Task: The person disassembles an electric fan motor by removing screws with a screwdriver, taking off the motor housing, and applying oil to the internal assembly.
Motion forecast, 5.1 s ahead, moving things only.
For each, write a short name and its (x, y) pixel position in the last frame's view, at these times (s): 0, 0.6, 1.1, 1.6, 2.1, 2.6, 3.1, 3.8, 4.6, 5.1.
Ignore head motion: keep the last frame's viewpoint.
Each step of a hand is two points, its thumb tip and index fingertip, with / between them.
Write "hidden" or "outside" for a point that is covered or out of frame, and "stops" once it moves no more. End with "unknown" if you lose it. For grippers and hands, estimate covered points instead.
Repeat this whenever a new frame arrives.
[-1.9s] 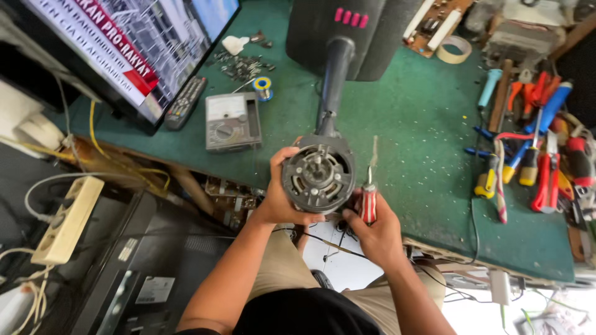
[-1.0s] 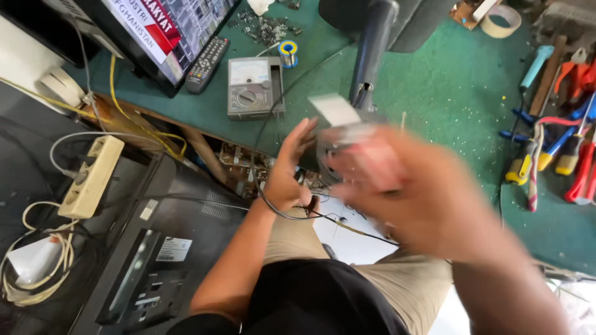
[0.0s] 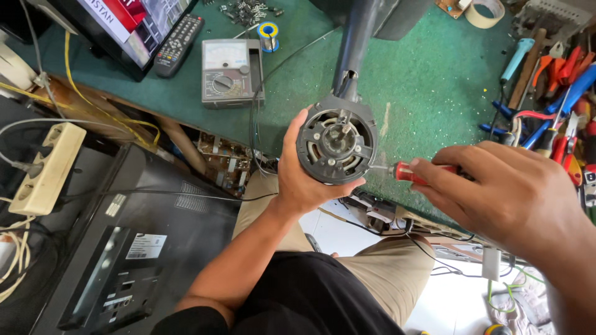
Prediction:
dark grey electric fan with exposed motor: (337, 141) (330, 140) (327, 140) (332, 142) (332, 141) (336, 140) (338, 141) (340, 135) (327, 125) (327, 122)
red and white handled screwdriver: (421, 172) (400, 171) (388, 166) (403, 173) (392, 174) (424, 179) (416, 178) (369, 183) (359, 171) (365, 176)
left hand: (359, 181)/(303, 112) (355, 182)/(300, 114) (353, 183)/(298, 115) (355, 183)/(302, 116) (355, 184)/(301, 116) (359, 185)/(305, 118) (356, 178)/(302, 113) (352, 168)/(299, 107) (344, 167)/(289, 104) (340, 158)/(289, 99)
right hand: (415, 181)/(420, 173) (402, 179)/(404, 173) (390, 171)/(397, 165) (403, 180)/(406, 171) (420, 188)/(391, 164) (415, 197)/(420, 172) (409, 190)/(413, 177) (360, 191)/(375, 178) (352, 180)/(365, 168) (368, 174)/(371, 173)

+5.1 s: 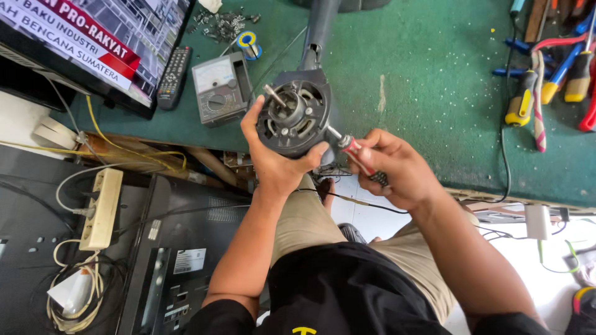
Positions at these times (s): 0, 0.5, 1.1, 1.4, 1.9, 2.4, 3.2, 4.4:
dark grey electric fan with exposed motor: (295, 114) (304, 121) (306, 123) (319, 126) (368, 143) (392, 133) (401, 128) (405, 135)
red and white handled screwdriver: (359, 155) (364, 153) (411, 161) (432, 150) (469, 195) (445, 200) (453, 181) (397, 218)
left hand: (326, 145)/(264, 101) (333, 154)/(266, 105) (336, 162)/(266, 102) (343, 164)/(280, 103) (391, 179)/(385, 132) (394, 181)/(408, 113) (403, 168)/(415, 113) (416, 160)/(424, 115)
right hand: (361, 153)/(365, 151) (354, 166)/(365, 146) (401, 173)/(410, 148) (419, 158)/(429, 137) (451, 202)/(471, 179) (439, 207)/(446, 191) (444, 188)/(444, 175) (401, 224)/(391, 211)

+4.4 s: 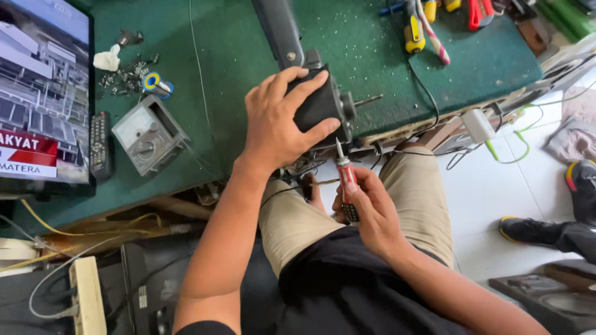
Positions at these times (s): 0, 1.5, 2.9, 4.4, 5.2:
dark grey electric fan with exposed motor: (315, 102) (321, 102) (307, 105) (271, 129) (253, 117)
red and white handled screwdriver: (347, 181) (338, 154) (379, 122) (341, 160) (309, 106)
left hand: (334, 120)/(324, 78) (344, 150)/(331, 78) (305, 153)/(287, 107) (304, 181)/(271, 99) (257, 113)/(257, 93)
right hand: (352, 184)/(341, 177) (328, 149)/(347, 158) (354, 130)/(375, 117) (327, 174)/(322, 138) (312, 105)/(303, 96)

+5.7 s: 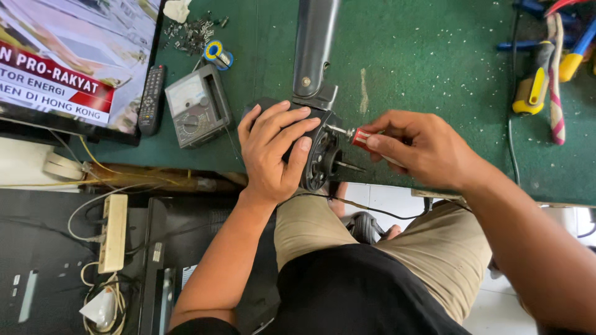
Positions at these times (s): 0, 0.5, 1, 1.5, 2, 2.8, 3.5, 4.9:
dark grey electric fan with exposed motor: (304, 140) (302, 143) (301, 155) (292, 150) (273, 148) (268, 149) (279, 143) (287, 156)
red and white handled screwdriver: (367, 140) (364, 124) (353, 122) (390, 94) (274, 73) (255, 74) (269, 61) (347, 114)
left hand: (307, 139)/(320, 121) (300, 141)/(314, 126) (300, 137)/(314, 127) (319, 214)/(311, 124) (282, 155)/(291, 137) (276, 151)/(287, 142) (282, 148)/(292, 136) (301, 173)/(298, 139)
right hand: (372, 143)/(362, 138) (367, 136)/(352, 117) (368, 120)/(355, 120) (393, 111)/(387, 67) (253, 63)/(245, 36) (254, 87)/(252, 64) (265, 71)/(265, 40) (339, 100)/(361, 80)

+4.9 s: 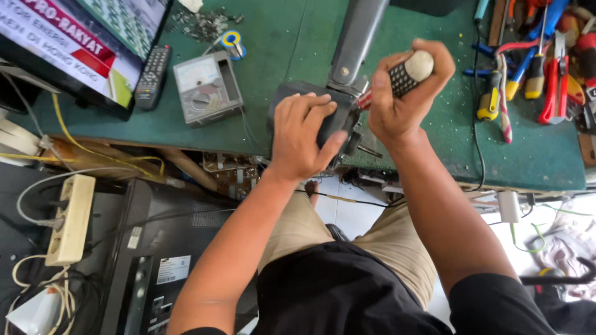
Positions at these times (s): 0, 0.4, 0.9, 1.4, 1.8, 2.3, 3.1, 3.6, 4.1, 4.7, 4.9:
dark grey electric fan with exposed motor: (326, 121) (325, 121) (324, 122) (324, 123) (326, 122) (332, 122) (324, 127) (298, 121) stops
red and white handled screwdriver: (393, 81) (417, 80) (419, 117) (428, 104) (470, 149) (454, 148) (405, 166) (361, 172) (345, 170) (359, 174) (357, 163)
left hand: (343, 133)/(334, 110) (336, 170)/(341, 110) (327, 169)/(351, 121) (331, 170)/(346, 121) (323, 170)/(349, 115) (334, 169)/(342, 110) (337, 180)/(286, 102) (329, 161)/(254, 98) (326, 158)/(255, 95) (330, 153)/(262, 92) (323, 164)/(259, 92)
right hand: (386, 70)/(414, 51) (427, 59)/(461, 44) (407, 127)/(430, 107) (433, 121)/(406, 96) (474, 151)/(461, 143) (449, 156)/(445, 143) (405, 176)/(394, 167) (352, 179)/(352, 162) (333, 172)/(342, 157) (358, 171)/(350, 152) (351, 174)/(347, 150)

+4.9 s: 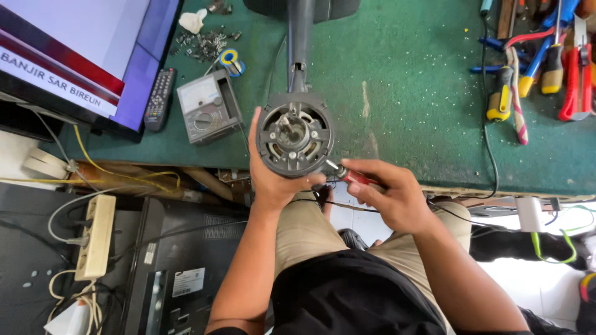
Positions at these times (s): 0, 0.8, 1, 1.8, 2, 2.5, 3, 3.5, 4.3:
dark grey electric fan with exposed motor: (295, 135) (305, 142) (309, 143) (297, 140) (295, 138) (295, 137) (291, 136) stops
red and white handled screwdriver: (356, 177) (393, 117) (388, 111) (358, 121) (352, 118) (356, 115) (357, 111) (360, 121) (348, 107)
left hand: (321, 181)/(254, 113) (329, 179)/(270, 115) (333, 181)/(273, 117) (323, 176)/(261, 117) (321, 172)/(260, 115) (326, 174)/(260, 113) (316, 171)/(256, 110) (311, 168)/(254, 112) (311, 177)/(256, 106)
right hand: (351, 188)/(346, 164) (387, 128)/(383, 110) (387, 119)/(377, 109) (361, 134)/(356, 123) (371, 124)/(350, 115) (363, 119)/(358, 124) (361, 116)/(357, 123) (348, 132)/(356, 120) (344, 123)/(346, 119)

